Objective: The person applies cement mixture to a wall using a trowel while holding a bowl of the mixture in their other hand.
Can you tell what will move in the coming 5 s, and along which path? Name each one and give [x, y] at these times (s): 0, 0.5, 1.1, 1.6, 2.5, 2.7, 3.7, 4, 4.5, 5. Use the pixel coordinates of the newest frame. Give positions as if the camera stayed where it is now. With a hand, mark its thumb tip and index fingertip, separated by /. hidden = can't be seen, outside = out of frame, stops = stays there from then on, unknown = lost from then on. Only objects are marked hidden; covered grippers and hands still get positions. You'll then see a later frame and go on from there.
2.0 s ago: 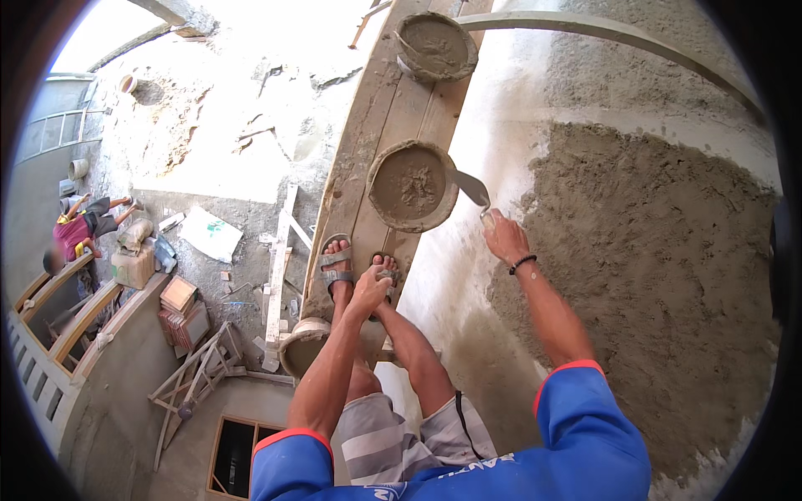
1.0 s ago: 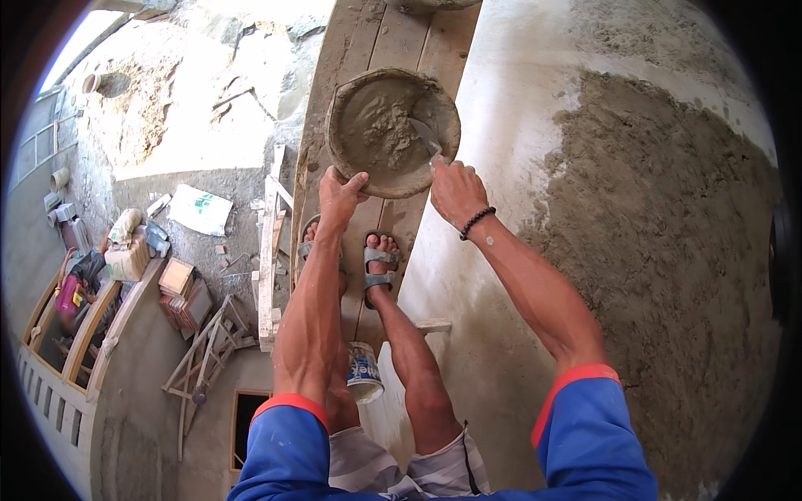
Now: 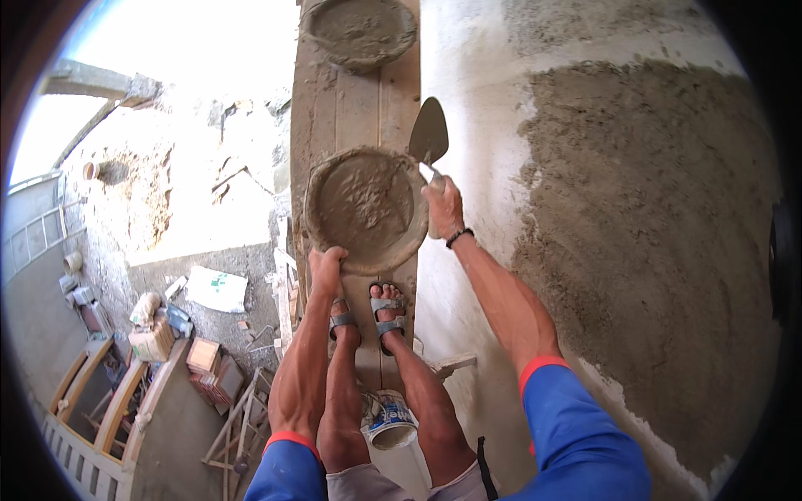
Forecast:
round bucket of cement mortar: [367, 210] [422, 432] [511, 467] [543, 478] [538, 492] [543, 500] [507, 456] [520, 488] [522, 483] outside
metal trowel: [429, 142] [514, 340] [612, 377] [634, 382] [536, 480] [536, 466] hidden hidden [512, 441] [527, 463]
left hand: [343, 252]/[341, 245] [338, 455]/[335, 415] [395, 495]/[398, 460] [433, 482]/[441, 454] [432, 486]/[423, 454] [436, 488]/[430, 458] [400, 456]/[394, 417] [409, 480]/[408, 447] [416, 471]/[404, 438] [410, 485]/[398, 459]
right hand: [425, 189]/[434, 184] [487, 404]/[496, 381] [564, 446]/[565, 423] [599, 433]/[610, 413] [532, 494]/[546, 474] [529, 484]/[544, 468] unknown

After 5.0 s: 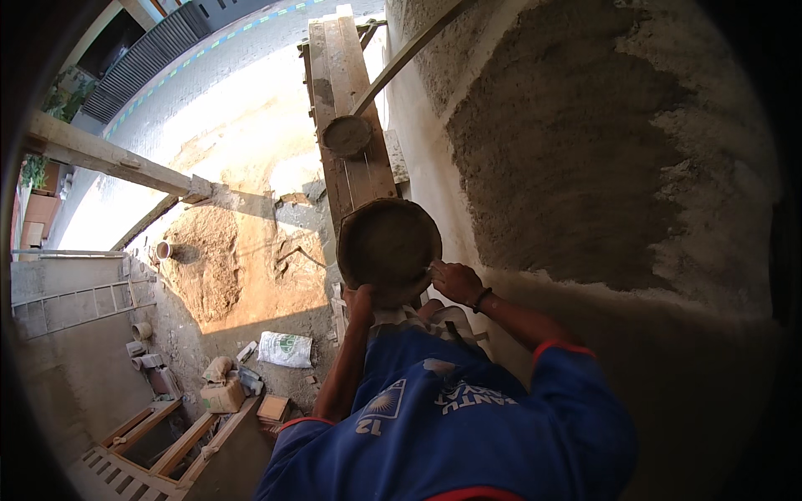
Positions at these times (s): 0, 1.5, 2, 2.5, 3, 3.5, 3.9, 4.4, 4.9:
round bucket of cement mortar: [388, 249] [390, 240] [422, 240] [429, 235] [422, 237] [440, 248] [477, 241] [464, 248] [436, 236]
metal trowel: [424, 269] [473, 212] [448, 258] [483, 252] [593, 169] [651, 200] [511, 263] [506, 281] [650, 100]
left hand: [370, 286]/[367, 278] [365, 269]/[362, 260] [387, 269]/[387, 250] [388, 257]/[387, 239] [381, 257]/[380, 237] [400, 261]/[401, 241] [430, 255]/[433, 231] [418, 263]/[419, 245] [392, 247]/[392, 223]
right hand: [434, 283]/[434, 266] [516, 242]/[513, 229] [463, 274]/[461, 268] [498, 275]/[499, 256] [643, 251]/[635, 216] [671, 274]/[677, 238] [520, 283]/[522, 273] [508, 302]/[510, 288] [704, 237]/[703, 180]

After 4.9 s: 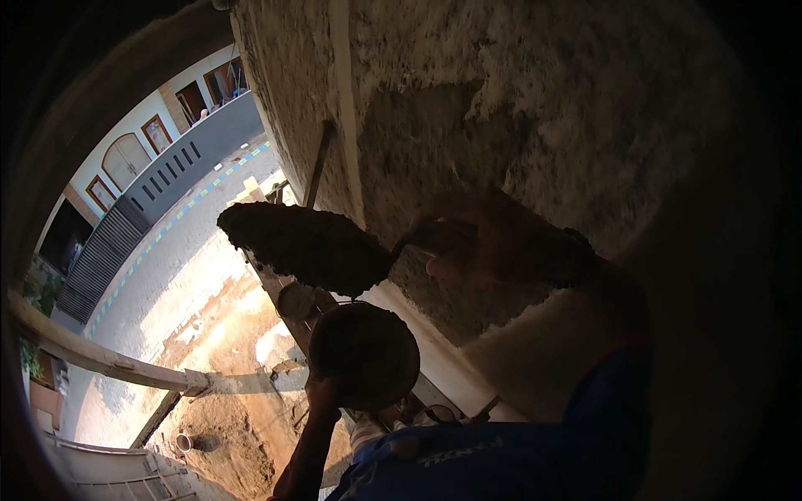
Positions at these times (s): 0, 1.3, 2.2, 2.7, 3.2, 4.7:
round bucket of cement mortar: [363, 356] [401, 340] [363, 352] [375, 354] [371, 364] [387, 343]
metal trowel: [332, 250] [422, 359] [375, 117] [452, 209] [466, 179] [413, 305]
left hand: [336, 377]/[331, 362] [372, 362]/[367, 342] [340, 371]/[332, 356] [348, 376]/[344, 361] [345, 386]/[339, 371] [358, 367]/[351, 350]
right hand: [433, 271]/[417, 236] [443, 370]/[439, 363] [444, 128]/[442, 126] [494, 241]/[493, 217] [483, 217]/[488, 201] [446, 309]/[447, 305]

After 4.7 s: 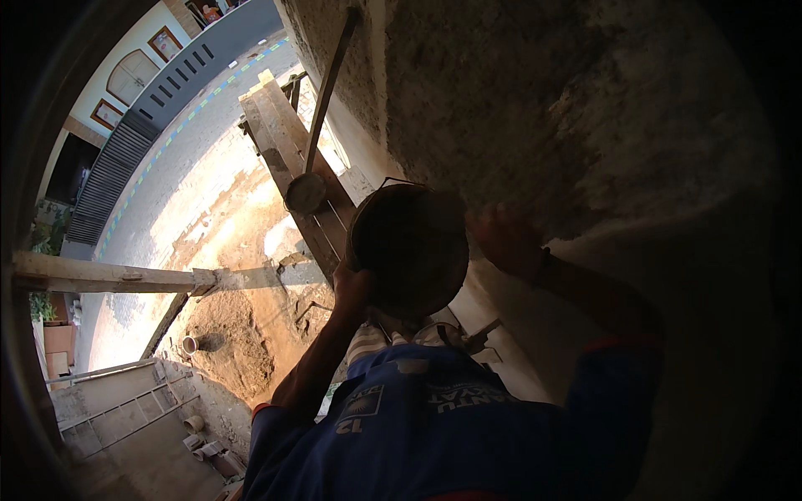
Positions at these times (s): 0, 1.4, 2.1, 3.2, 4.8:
round bucket of cement mortar: [406, 250] [334, 204] [417, 204] [459, 263] [484, 264]
metal trowel: [444, 213] outside [471, 191] [515, 247] [484, 295]
left hand: [370, 273]/[365, 252] [302, 221]/[298, 205] [375, 207]/[382, 191] [423, 263]/[425, 246] [445, 261]/[457, 238]
right hand: [480, 226]/[483, 222] outside [490, 211]/[498, 208] [557, 302]/[565, 265] [487, 318]/[487, 310]

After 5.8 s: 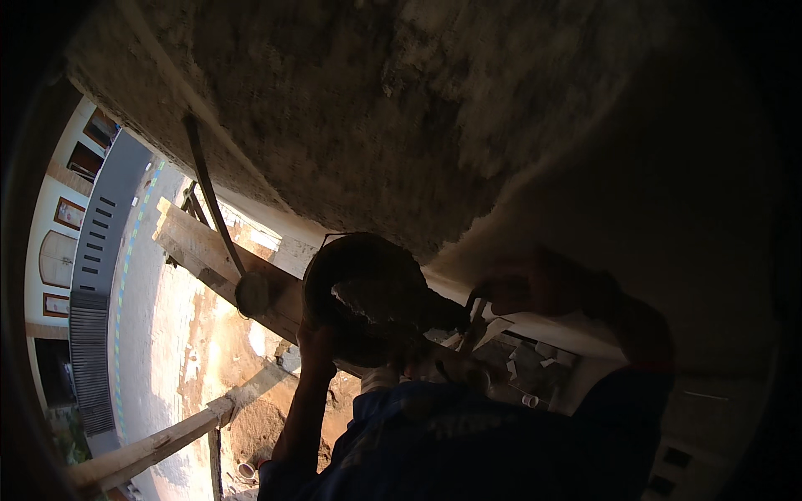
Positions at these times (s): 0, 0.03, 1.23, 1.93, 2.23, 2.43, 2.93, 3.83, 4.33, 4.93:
round bucket of cement mortar: [361, 298] [364, 301] [424, 289] [393, 288] [390, 293] [394, 291] [412, 292] [387, 289] [377, 294] [412, 285]
metal trowel: [407, 301] [402, 287] [452, 314] [434, 276] [559, 182] [471, 255] [446, 293] [411, 277] outside [451, 246]
left hand: [334, 323]/[330, 307] [334, 325]/[330, 309] [387, 306]/[383, 281] [362, 311]/[358, 294] [357, 315]/[354, 301] [361, 315]/[359, 298] [379, 312]/[374, 286] [355, 319]/[348, 292] [341, 326]/[335, 299] [373, 302]/[370, 276]
right hand: [496, 304]/[485, 279] [497, 294]/[486, 269] [467, 330]/[465, 320] [508, 290]/[502, 269] [604, 215]/[604, 187] [523, 283]/[522, 259] [461, 302]/[456, 293] [494, 298]/[486, 261] [574, 65]/[573, 48] [484, 270]/[482, 259]

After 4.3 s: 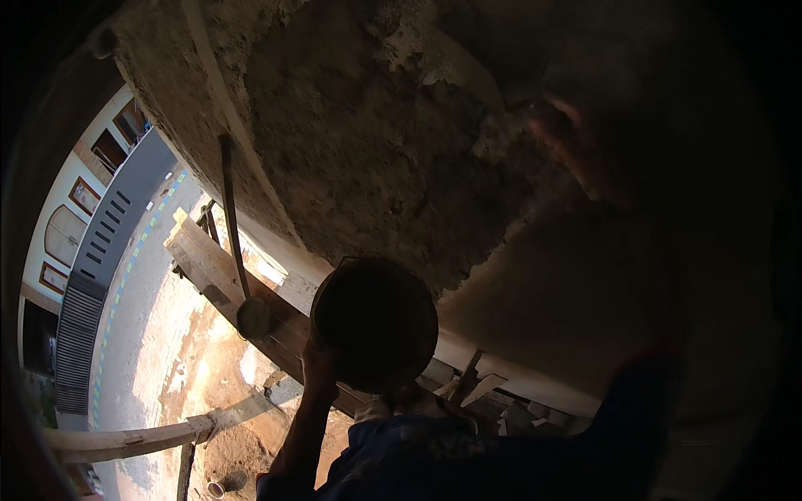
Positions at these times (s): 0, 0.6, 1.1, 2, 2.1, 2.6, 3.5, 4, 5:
round bucket of cement mortar: [373, 324] [405, 317] [431, 322] [395, 287] [390, 317] [410, 318] [431, 323] [398, 299] [324, 343]
metal trowel: [474, 78] [442, 284] [440, 341] [422, 339] [445, 286] [489, 256] [442, 342] [413, 293] [529, 17]
left hand: [338, 349]/[335, 325] [369, 329]/[369, 307] [390, 333]/[390, 304] [354, 329]/[350, 308] [354, 329]/[351, 308] [373, 335]/[373, 317] [396, 337]/[394, 305] [357, 325]/[352, 302] [298, 375]/[291, 358]
right hand: [536, 126]/[540, 112] [471, 307]/[469, 298] [449, 356]/[443, 347] [524, 338]/[509, 297] [547, 263]/[543, 224] [553, 289]/[552, 256] [451, 361]/[445, 345] [456, 324]/[450, 306] [564, 44]/[560, 36]

